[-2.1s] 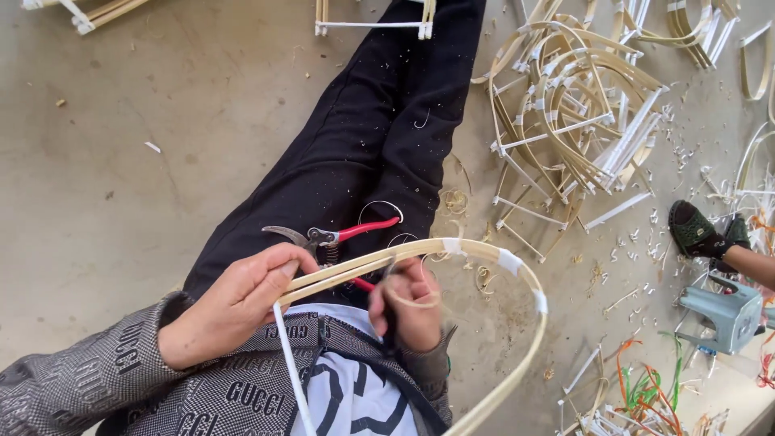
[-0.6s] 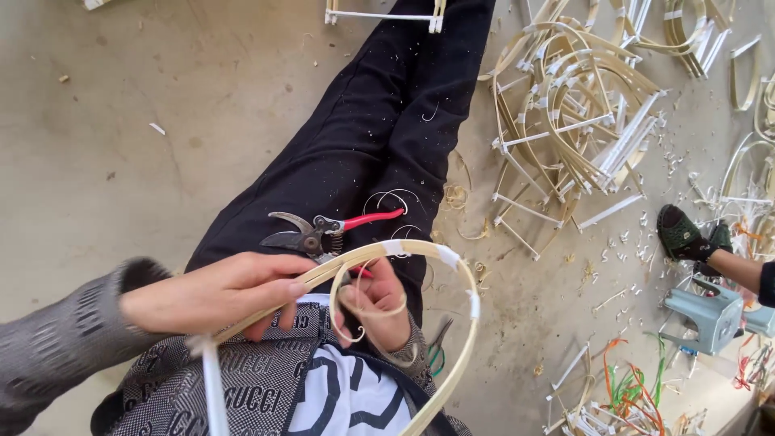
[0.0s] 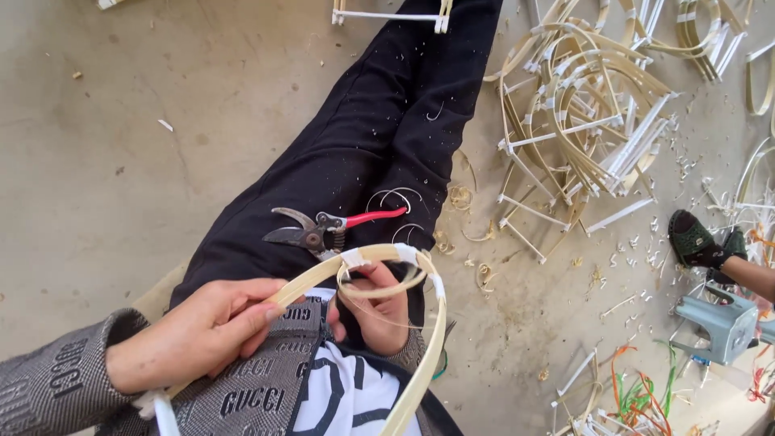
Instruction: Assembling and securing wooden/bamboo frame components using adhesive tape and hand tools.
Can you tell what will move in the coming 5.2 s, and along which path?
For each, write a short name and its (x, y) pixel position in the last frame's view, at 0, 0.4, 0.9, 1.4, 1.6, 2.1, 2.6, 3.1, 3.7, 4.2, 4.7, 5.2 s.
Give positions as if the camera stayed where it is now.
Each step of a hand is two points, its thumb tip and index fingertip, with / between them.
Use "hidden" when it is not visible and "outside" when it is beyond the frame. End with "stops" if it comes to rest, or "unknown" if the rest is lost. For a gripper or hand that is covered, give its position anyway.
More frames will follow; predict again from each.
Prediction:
taped bamboo arch frame: (345, 262) (332, 271) (340, 240) (443, 125) (388, 157) (373, 265) (326, 293) (333, 294) (331, 300) (324, 295) (355, 159) (372, 126)
wooden-handled knife: hidden hidden hidden hidden (437, 332) (386, 334) (360, 329) hidden hidden hidden (399, 280) (385, 284)
curled bamboo shaving: (378, 286) (381, 247) (444, 228) (513, 225) (542, 260) (547, 253) (547, 253) (547, 253) (547, 253) (547, 253) hidden hidden
left hand: (284, 307)/(314, 291) (284, 275)/(304, 276) (344, 232)/(363, 229) (412, 220)/(429, 208) (397, 226)/(414, 212) (339, 250)/(359, 227) (342, 251)/(353, 241) (328, 256)/(339, 248) (321, 258)/(333, 247) (322, 250)/(332, 241) (312, 33)/outside (324, 60)/outside
right hand: (346, 289)/(342, 268) (326, 294)/(346, 249) (350, 280)/(360, 241) (444, 227)/(471, 206) (498, 261)/(519, 249) (386, 261)/(382, 223) (363, 266)/(358, 228) (352, 267)/(349, 235) (352, 262)/(343, 235) (366, 262)/(359, 233) (411, 204)/(416, 171) (387, 222)/(395, 207)

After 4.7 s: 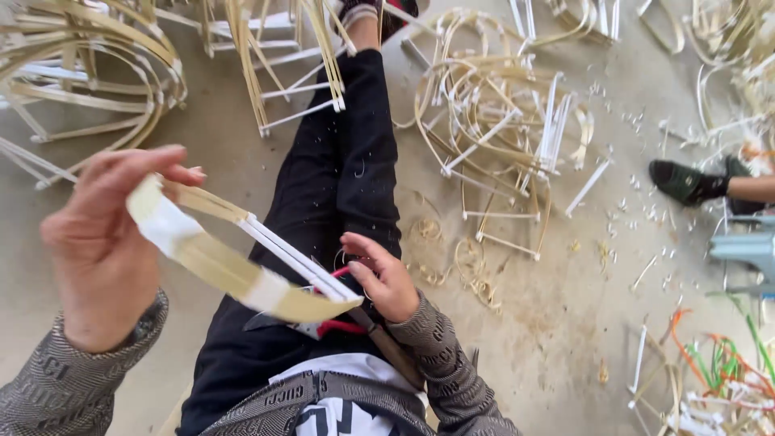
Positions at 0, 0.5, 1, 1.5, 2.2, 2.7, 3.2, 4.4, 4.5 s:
taped bamboo arch frame: (236, 257) (272, 222) (550, 122) (504, 136) stops
taped bamboo arch frame: hidden hidden hidden (276, 56) (198, 284) (223, 401) (238, 406) (269, 422) (270, 425)
red-handled pruning shears: (317, 317) (317, 317) (317, 317) (317, 317) (317, 317) (317, 317) (315, 304) (340, 333) (340, 336)
wooden-handled knife: (381, 339) (365, 348) (352, 347) (352, 347) (342, 337) (339, 240) stops
left hand: (166, 186)/(164, 143) (205, 193)/(202, 149) (228, 168)/(220, 140) (316, 118)/(329, 107) (179, 168)/(198, 151) (251, 281)/(272, 258) (249, 320)/(270, 294) (296, 339)/(320, 316) (296, 340)/(320, 316)
right hand: (353, 266)/(348, 237) (331, 291)/(334, 275) (512, 193)/(507, 168) (351, 273)/(343, 254) (340, 358)/(333, 300) (336, 314)/(312, 261) (341, 333)/(324, 288) (347, 354)/(337, 300) (347, 355)/(336, 300)

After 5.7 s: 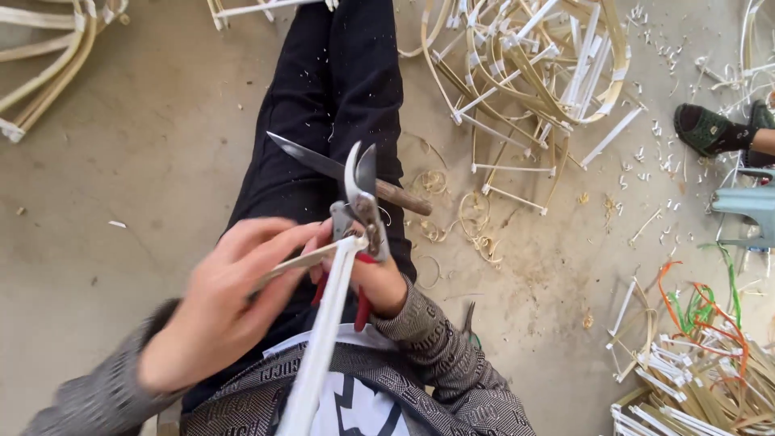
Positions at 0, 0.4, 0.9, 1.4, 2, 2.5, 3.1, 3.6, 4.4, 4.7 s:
taped bamboo arch frame: (317, 333) (280, 334) (293, 340) (286, 347) (192, 217) outside hidden hidden hidden hidden
taped bamboo arch frame: hidden hidden hidden hidden hidden hidden hidden hidden (69, 164) (73, 274)
bunch of bamboo arch frames: hidden hidden hidden hidden hidden outside outside (201, 52) (155, 77) (155, 77)
red-handled pruning shears: (361, 224) (412, 245) (371, 261) (346, 271) (314, 280) (312, 288) (325, 249) (334, 222) (309, 276) (313, 276)
left hand: (298, 286)/(316, 249) (300, 250)/(320, 227) (296, 259)/(316, 239) (295, 262)/(317, 240) (112, 138)/(130, 106) (236, 42)/(226, 16) outside (197, 103)/(210, 78) (20, 21)/outside (181, 160)/(210, 137)
right hand: (331, 258)/(323, 230) (390, 255)/(405, 214) (366, 278)/(367, 234) (353, 290)/(349, 240) (335, 338)/(323, 254) (569, 145)/(587, 104) (377, 213)/(372, 195) (375, 218)/(368, 198) (341, 302)/(334, 241) (336, 307)/(326, 242)

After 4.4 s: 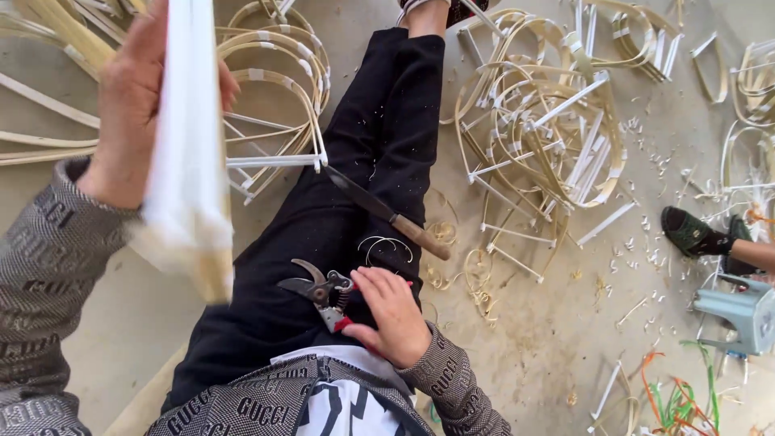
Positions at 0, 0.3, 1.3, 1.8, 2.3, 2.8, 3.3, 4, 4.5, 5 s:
taped bamboo arch frame: (188, 157) (147, 246) (289, 353) (325, 246) (307, 343) (248, 351) (281, 365) (300, 369) (270, 238) (362, 240)
red-handled pruning shears: (329, 297) (330, 299) (450, 275) (412, 258) (391, 262) (376, 296) (371, 298) (352, 297) (342, 290) (336, 292)
left hand: (201, 55)/(212, 36) (262, 172)/(286, 160) (320, 260)/(338, 251) (279, 238)/(294, 176) (362, 273)/(381, 254) (313, 271)/(331, 261) (313, 275)/(333, 259) (317, 280)/(338, 268) (242, 146)/(264, 134) (311, 224)/(332, 179)
right hand: (349, 329)/(357, 270) (341, 335)/(347, 270) (408, 291)/(423, 263) (375, 286)/(376, 251) (358, 294)/(361, 265) (363, 319)/(379, 274) (363, 319)/(377, 273) (356, 307)/(364, 274) (332, 331)/(365, 254) (404, 271)/(403, 244)

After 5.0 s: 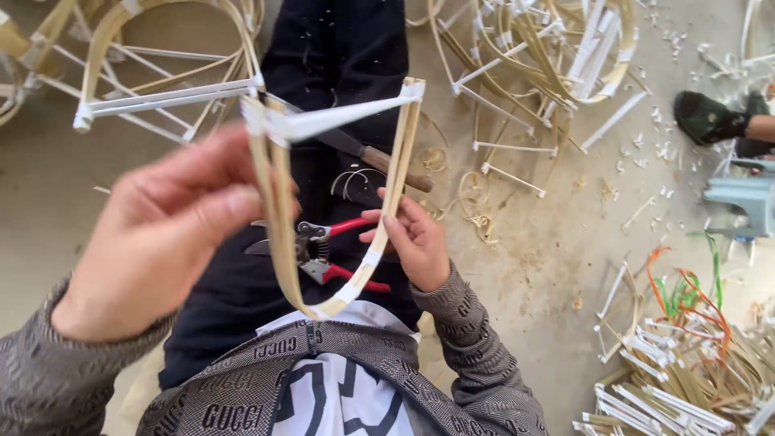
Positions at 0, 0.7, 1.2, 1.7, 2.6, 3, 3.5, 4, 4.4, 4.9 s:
taped bamboo arch frame: (333, 194) (697, 33) outside stops
taped bamboo arch frame: (170, 58) (163, 56) (271, 139) (287, 243) (290, 289) (244, 202) (304, 305) (313, 323) (296, 314) (239, 318)
red-handled pruning shears: (315, 251) (315, 251) (315, 251) (315, 251) (476, 184) (420, 194) (361, 186) (407, 233) (369, 228) (367, 235)
left hand: (241, 196)/(260, 130) (208, 99)/(208, 66) (247, 186)/(250, 155) (324, 174)/(325, 99) (286, 200)/(309, 167) (147, 82)/(140, 17) (335, 222)/(346, 167) (324, 229)/(346, 195) (302, 216)/(316, 189) (279, 205)/(299, 180)
right hand: (389, 219)/(385, 188) (576, 154)/(578, 120) (350, 190)/(386, 117) (311, 205)/(300, 192) (438, 208)/(452, 156) (376, 237)/(377, 179) (326, 224)/(325, 207) (401, 241)/(416, 193) (384, 244)/(381, 199) (359, 260)/(368, 207)

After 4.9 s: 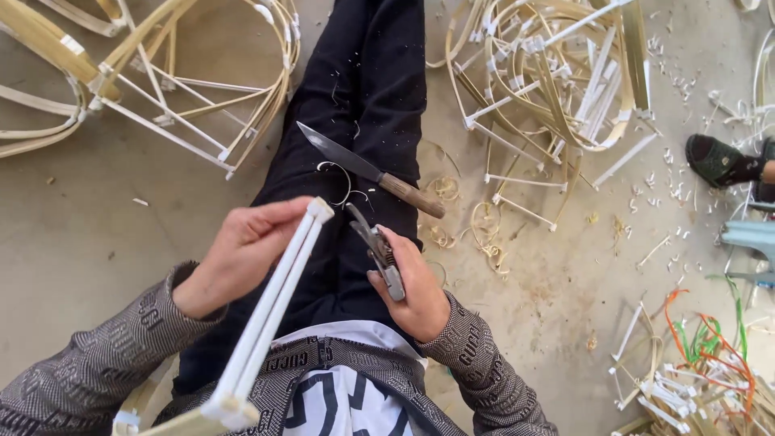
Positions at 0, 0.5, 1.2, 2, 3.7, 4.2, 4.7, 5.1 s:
taped bamboo arch frame: (260, 327) (291, 356) (267, 200) (355, 183) hidden hidden hidden hidden
taped bamboo arch frame: hidden hidden hidden hidden (309, 177) (335, 121) (207, 125) (261, 242)
red-handled pruning shears: (379, 254) (361, 270) (320, 266) (344, 278) (344, 278) (344, 278) (347, 252) (342, 258)
left hand: (300, 223)/(319, 201) (317, 266)/(340, 246) (168, 133)/(159, 74) (280, 252)/(299, 218) unknown
right hand: (372, 278)/(381, 227) (369, 286)/(368, 240) (350, 297)/(348, 234) (397, 225)/(386, 209) (355, 207)/(358, 152) (419, 181)/(392, 151) (313, 298)/(300, 259) (355, 289)/(350, 227)

